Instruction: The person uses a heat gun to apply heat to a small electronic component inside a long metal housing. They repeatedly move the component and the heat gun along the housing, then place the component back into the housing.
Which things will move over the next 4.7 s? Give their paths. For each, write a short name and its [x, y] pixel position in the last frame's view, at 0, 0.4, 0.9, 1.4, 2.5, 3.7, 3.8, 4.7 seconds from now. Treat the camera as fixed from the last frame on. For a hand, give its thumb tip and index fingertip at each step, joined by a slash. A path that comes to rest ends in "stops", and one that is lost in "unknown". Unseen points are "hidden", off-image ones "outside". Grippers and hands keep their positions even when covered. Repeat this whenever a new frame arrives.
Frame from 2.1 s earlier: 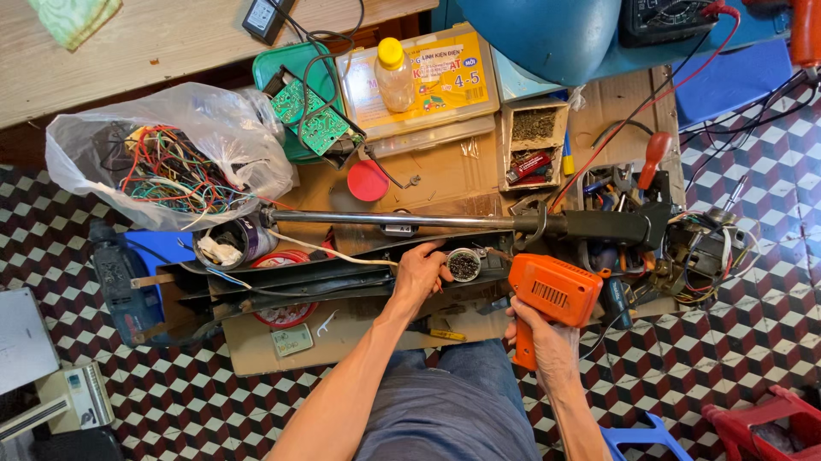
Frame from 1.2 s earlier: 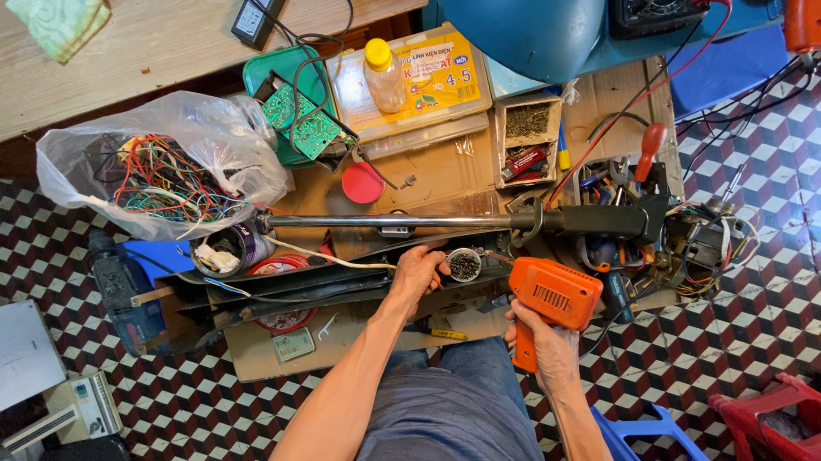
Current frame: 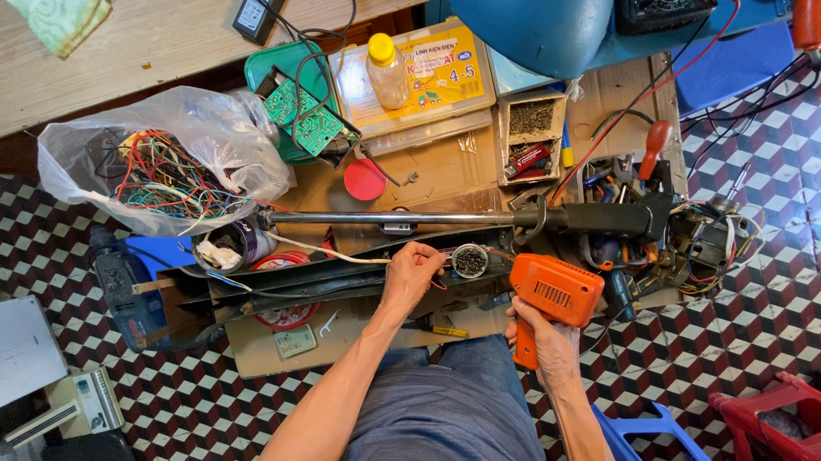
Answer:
orange soldering gun: [553, 292] [541, 284] [526, 274] [522, 268] [554, 281] [551, 280] [550, 281] [528, 268]
left hand: [442, 256]/[436, 258] [436, 257]/[437, 258] [429, 262]/[433, 260] [428, 261]/[432, 256] [445, 275]/[455, 234] [449, 255]/[457, 238] [446, 257]/[458, 236] [435, 269]/[427, 252]
right hand: [519, 302]/[518, 296] [510, 295]/[510, 288] [494, 288]/[497, 281] [490, 284]/[494, 278] [521, 288]/[520, 280] [517, 290]/[517, 282] [517, 290]/[517, 283] [496, 283]/[498, 277]

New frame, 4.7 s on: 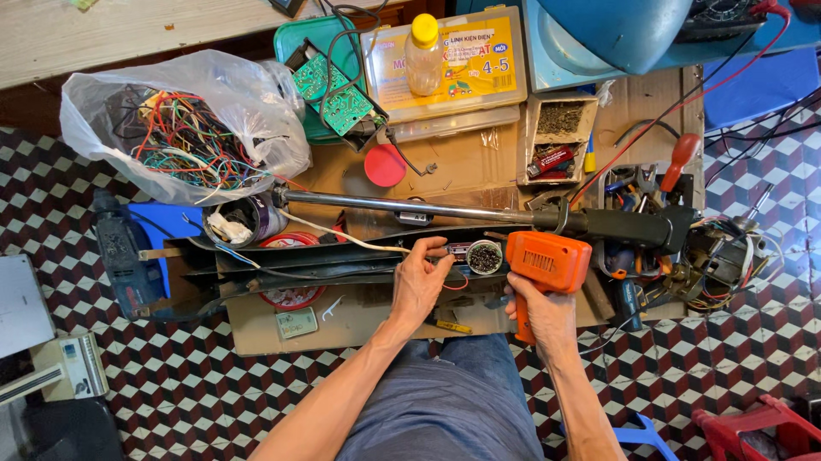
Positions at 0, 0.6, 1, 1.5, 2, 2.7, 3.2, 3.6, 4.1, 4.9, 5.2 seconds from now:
orange soldering gun: [545, 265] [545, 267] [541, 268] [565, 269] [577, 273] [577, 321] [573, 319] [592, 307] [609, 303] [603, 313] [608, 325]
small black flashlight: [413, 215] [413, 215] [413, 215] [413, 215] [413, 215] [413, 215] [401, 203] [393, 195] [384, 184] [457, 160] [466, 190]
thin red wire: [457, 286] [460, 291] [455, 291] [477, 246] stops
left hand: [450, 259]/[442, 241] [449, 271]/[431, 246] [443, 269]/[427, 247] [297, 287]/[299, 285] [275, 328]/[274, 315] [399, 280]/[389, 260] [413, 245]/[409, 238] [431, 197]/[423, 195] [431, 206]/[412, 187] [471, 165]/[452, 156] [453, 169]/[463, 180]
right hand: [512, 277]/[513, 272] [512, 278]/[514, 274] [508, 280]/[508, 274] [527, 283]/[529, 273] [536, 284]/[538, 272] [532, 327]/[540, 313] [527, 321]/[534, 309] [546, 312]/[539, 308] [562, 308]/[561, 298] [559, 318]/[557, 304] [565, 329]/[562, 313]

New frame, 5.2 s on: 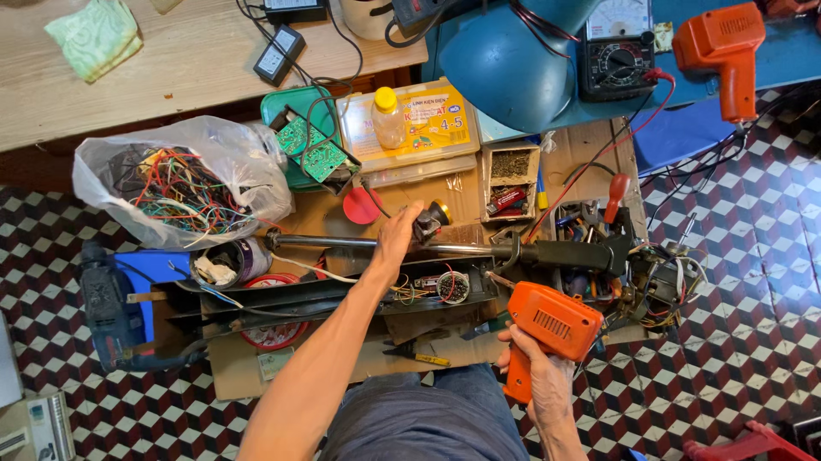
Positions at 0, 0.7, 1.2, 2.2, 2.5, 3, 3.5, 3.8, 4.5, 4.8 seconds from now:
orange soldering gun: [552, 324] [523, 335] [486, 316] [478, 311] stops
small black flashlight: [430, 222] [370, 281] [385, 305] [386, 309] stops
left hand: [419, 205]/[428, 215] [390, 281]/[380, 276] [407, 312]/[385, 286] [408, 316]/[390, 290] stops
right hand: [517, 329]/[515, 319] [489, 345]/[492, 338] [453, 332]/[461, 327] [446, 324]/[455, 325] [445, 323]/[450, 331] [446, 322]/[451, 330] [444, 322]/[449, 329] [444, 321]/[450, 323] stops

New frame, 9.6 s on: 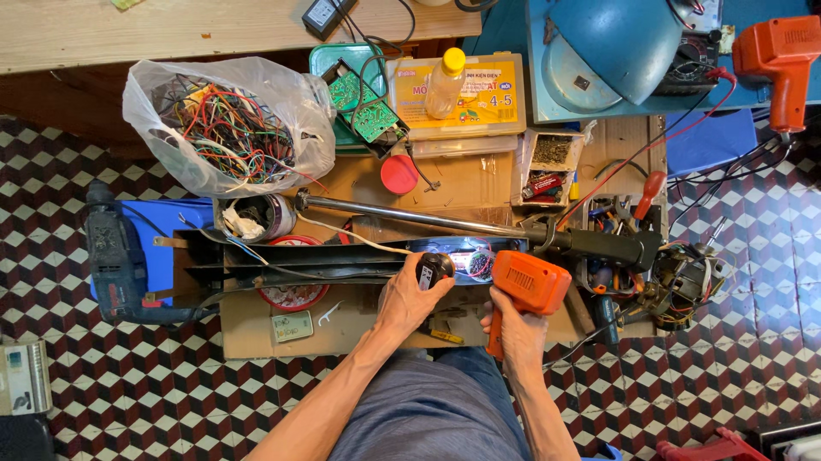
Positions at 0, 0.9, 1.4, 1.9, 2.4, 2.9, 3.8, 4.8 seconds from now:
orange soldering gun: [529, 284] [566, 343] [571, 341] [575, 340] [569, 340] [581, 339] [584, 336] [583, 331]
small black flashlight: [434, 270] [431, 240] [382, 193] [378, 193] [403, 168] [412, 168] stops
thin red wire: hidden [494, 252] [494, 252] [494, 252] [494, 252] [496, 248] [494, 245] [478, 241]
left hand: [451, 281]/[430, 260] [450, 251]/[427, 222] [400, 198]/[375, 190] [394, 195]/[377, 192] [417, 180]/[400, 154] [483, 263]/[477, 258] [483, 254]/[482, 253] [482, 227]/[477, 206]
right hand: [495, 291]/[495, 292] [530, 339]/[528, 339] [534, 338]/[535, 335] [538, 335]/[544, 328] [533, 338]/[530, 339] [545, 337]/[545, 331] [548, 334]/[548, 327] [546, 330]/[546, 323]

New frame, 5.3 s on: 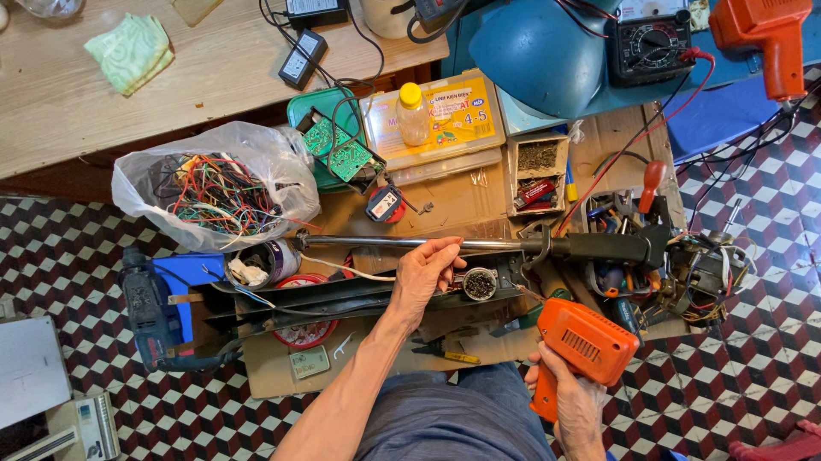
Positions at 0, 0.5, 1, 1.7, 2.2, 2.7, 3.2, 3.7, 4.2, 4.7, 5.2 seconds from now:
orange soldering gun: [584, 344] [580, 342] [565, 335] [557, 322] stops
thin red wire: [459, 270] [460, 277] [477, 276] [485, 271] stops
left hand: [453, 248]/[459, 242] [455, 252]/[459, 258] [472, 280]/[476, 278] [475, 270]/[470, 270] stops
right hand: [545, 348]/[545, 342] [542, 344]/[543, 338] [530, 340]/[528, 339] [522, 327]/[523, 325] stops

